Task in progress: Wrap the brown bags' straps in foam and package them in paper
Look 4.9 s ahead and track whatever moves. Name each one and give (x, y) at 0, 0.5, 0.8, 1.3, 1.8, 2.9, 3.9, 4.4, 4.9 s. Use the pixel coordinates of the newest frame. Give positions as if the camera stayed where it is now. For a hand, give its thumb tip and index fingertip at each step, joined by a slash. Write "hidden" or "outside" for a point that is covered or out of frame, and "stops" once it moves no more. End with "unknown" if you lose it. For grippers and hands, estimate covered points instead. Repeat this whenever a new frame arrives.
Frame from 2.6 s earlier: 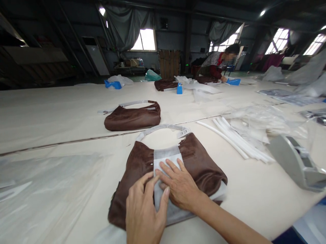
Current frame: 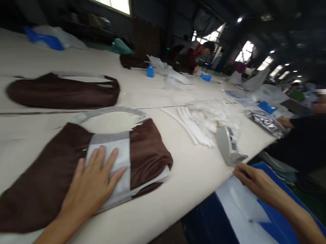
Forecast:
right hand: (231, 172)/(236, 179) (122, 159)/(128, 160) (120, 144)/(123, 146) (122, 146)/(122, 143) (125, 151)/(127, 149) (133, 147)/(140, 148) (140, 141)/(144, 139) (140, 134)/(140, 134) (160, 128)/(164, 128)

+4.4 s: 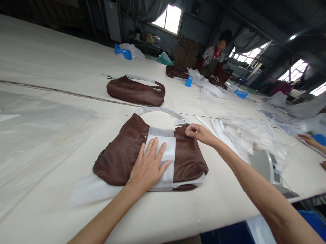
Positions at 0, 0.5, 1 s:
right hand: (186, 134)/(186, 134) (208, 133)/(209, 134) (188, 140)/(184, 136)

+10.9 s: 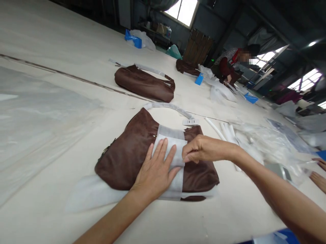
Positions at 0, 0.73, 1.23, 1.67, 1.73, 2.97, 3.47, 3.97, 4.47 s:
right hand: (185, 162)/(188, 167) (180, 142)/(182, 143) (186, 125)/(185, 130) (185, 155)/(176, 151) (185, 155)/(177, 152) (303, 195)/(303, 203) (322, 217)/(317, 222) (303, 231)/outside (181, 158)/(184, 161)

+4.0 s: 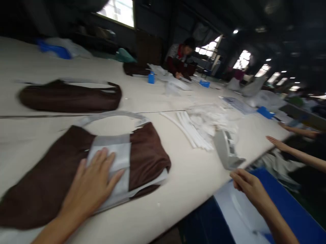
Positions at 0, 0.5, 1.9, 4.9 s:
right hand: (230, 175)/(235, 184) (93, 168)/(108, 169) (97, 173)/(41, 206) outside

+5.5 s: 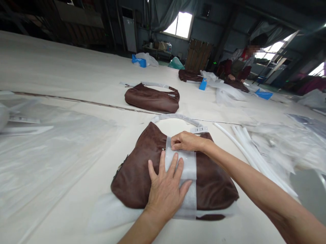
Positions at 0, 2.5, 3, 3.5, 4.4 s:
brown leather handbag with white paper band: (173, 175) outside hidden hidden hidden
right hand: (174, 149)/(176, 151) outside unknown

